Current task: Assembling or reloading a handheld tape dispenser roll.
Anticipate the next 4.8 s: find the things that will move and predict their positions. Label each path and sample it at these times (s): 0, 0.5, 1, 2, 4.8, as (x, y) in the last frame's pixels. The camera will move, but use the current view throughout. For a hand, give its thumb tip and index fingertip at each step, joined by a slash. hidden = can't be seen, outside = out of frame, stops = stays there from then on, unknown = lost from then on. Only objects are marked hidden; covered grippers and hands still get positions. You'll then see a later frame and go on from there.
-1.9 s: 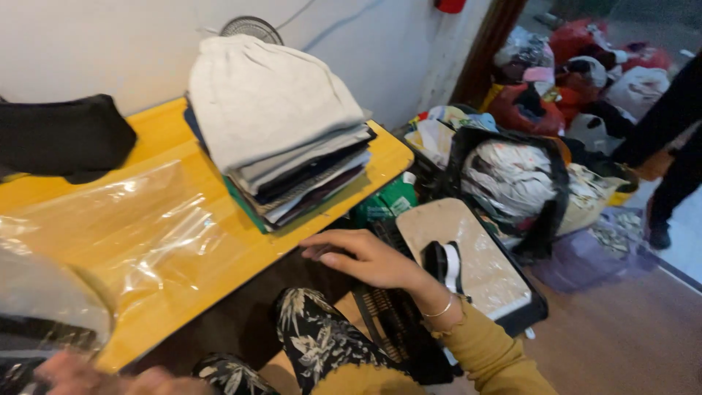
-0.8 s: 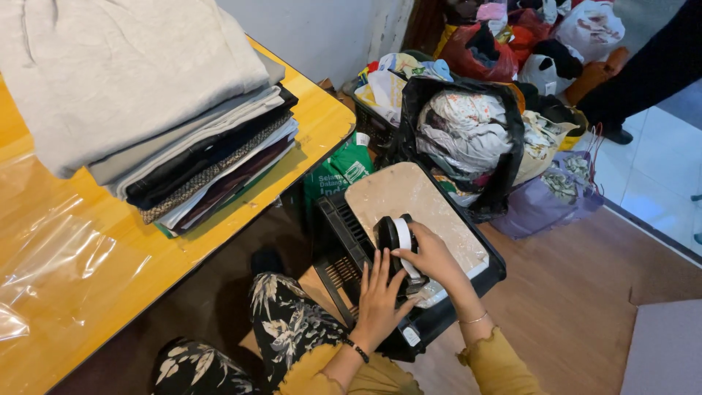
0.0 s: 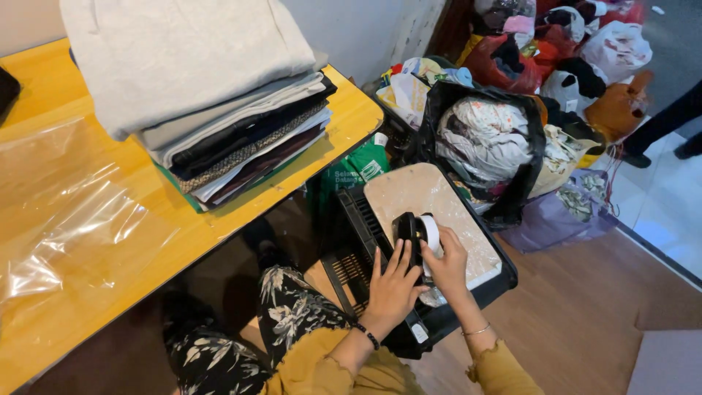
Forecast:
white used-up tape roll: (429, 235) (433, 238) (490, 238) (396, 215) (418, 180)
black plastic dispenser hub: (420, 233) (427, 239) (488, 240) (391, 223) (419, 174)
left hand: (426, 288)/(416, 272) (421, 282)/(416, 254) (385, 311)/(386, 282) (375, 219)/(377, 208) (405, 177)/(404, 167)
right hand: (424, 240)/(431, 223) (431, 242)/(435, 231) (494, 245)/(501, 235) (401, 228)/(411, 212) unknown

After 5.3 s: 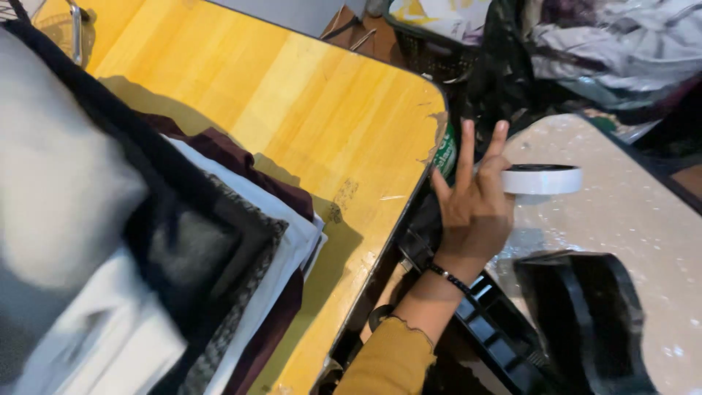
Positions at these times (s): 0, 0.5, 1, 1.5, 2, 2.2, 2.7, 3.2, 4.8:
white used-up tape roll: (541, 180) (575, 335) outside outside outside outside outside outside hidden
black plastic dispenser hub: (541, 168) (575, 349) outside outside outside outside outside outside hidden
left hand: (496, 179)/(499, 161) (549, 336)/(541, 320) outside outside outside outside outside outside unknown

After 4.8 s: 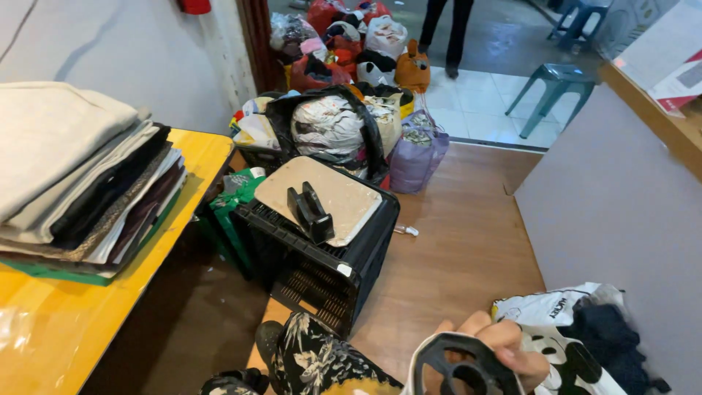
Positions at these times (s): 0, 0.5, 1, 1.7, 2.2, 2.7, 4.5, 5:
white used-up tape roll: (463, 368) (380, 372) (311, 388) outside outside (26, 312) hidden (264, 356)
black plastic dispenser hub: (463, 373) (377, 377) outside (232, 394) outside (39, 298) hidden (281, 345)
small yellow axle pin: hidden hidden hidden (253, 383) outside hidden hidden (304, 363)
right hand: (508, 364)/(496, 355) (383, 359)/(369, 339) outside/(327, 383) outside/(233, 393) outside (60, 306)/(60, 317) unknown

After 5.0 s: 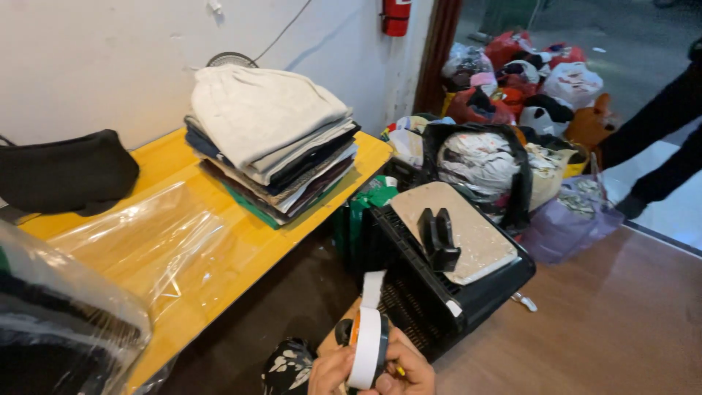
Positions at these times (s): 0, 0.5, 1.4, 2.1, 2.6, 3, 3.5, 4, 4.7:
white used-up tape roll: (366, 347) (360, 356) (382, 365) (361, 363) (381, 360) (346, 368) (349, 350) (335, 357) outside
black plastic dispenser hub: (383, 345) (376, 355) (396, 366) (380, 366) (397, 363) (365, 371) (351, 347) (366, 358) (257, 255)
small yellow axle pin: (400, 371) (393, 351) (410, 370) (408, 368) (406, 368) (378, 376) hidden hidden hidden
left hand: (365, 371)/(351, 354) (351, 380)/(346, 381) outside (361, 373)/(361, 358) (369, 378)/(364, 384) (350, 391)/(343, 380) (352, 392)/(326, 371) outside/(331, 385) outside
right hand: (385, 369)/(374, 357) (371, 358)/(376, 333) (387, 356)/(387, 349) (385, 360)/(391, 363) (375, 360)/(379, 336) (354, 367)/(350, 348) (361, 345)/(353, 349) (357, 354)/(352, 367) (264, 253)/(274, 249)

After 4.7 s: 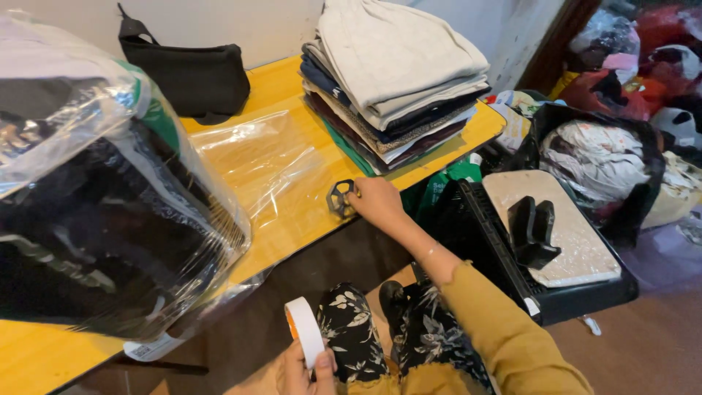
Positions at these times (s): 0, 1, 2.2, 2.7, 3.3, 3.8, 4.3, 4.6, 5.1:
white used-up tape roll: (305, 331) (327, 332) (316, 173) (293, 190) stops
black plastic dispenser hub: (342, 199) (335, 197) (335, 197) (336, 197) (372, 266) (399, 279) (400, 281) (414, 284) (422, 289)
clear yellowish tape roll: hidden hidden hidden hidden (504, 277) (404, 285) (419, 278) (425, 288) (422, 292)
left hand: (318, 350)/(314, 342) (294, 328)/(311, 335) (326, 197)/(327, 182) (337, 214)/(335, 205) (334, 261)/(358, 253) (357, 281)/(375, 273) (402, 293)/(397, 270) (391, 290)/(404, 273) (381, 295)/(376, 262)
right hand: (351, 199)/(360, 198) (355, 309)/(330, 288) unknown

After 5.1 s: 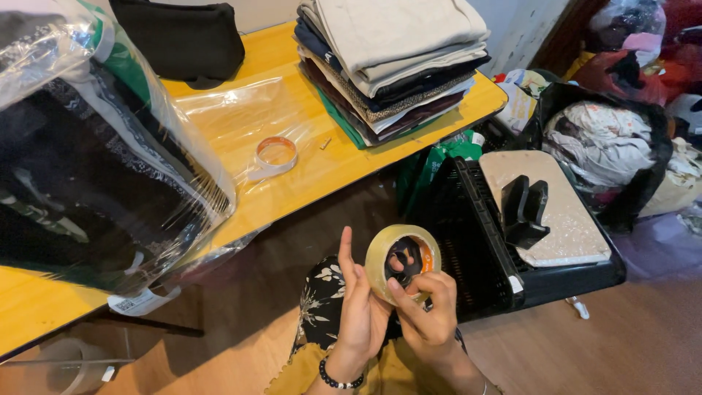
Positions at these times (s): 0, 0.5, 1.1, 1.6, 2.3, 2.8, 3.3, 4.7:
black plastic dispenser hub: (404, 261) (401, 266) (425, 285) (435, 289) (441, 282) (424, 277) (410, 282) (392, 276)
clear yellowish tape roll: (403, 263) (402, 268) (420, 284) (431, 289) (435, 283) (424, 277) (428, 290) (405, 277)
left hand: (359, 264)/(359, 231) (369, 264)/(377, 234) (410, 289)/(399, 251) (426, 291)/(419, 254) (410, 283)/(411, 252) (409, 285)/(407, 249) (423, 298)/(420, 259) (387, 278)/(390, 247)
right hand: (401, 301)/(392, 281) (440, 283)/(446, 257) (446, 275)/(454, 262) (466, 271)/(463, 275) (469, 289)/(457, 246) (454, 313)/(435, 286) (433, 277)/(437, 279) (400, 288)/(407, 291)

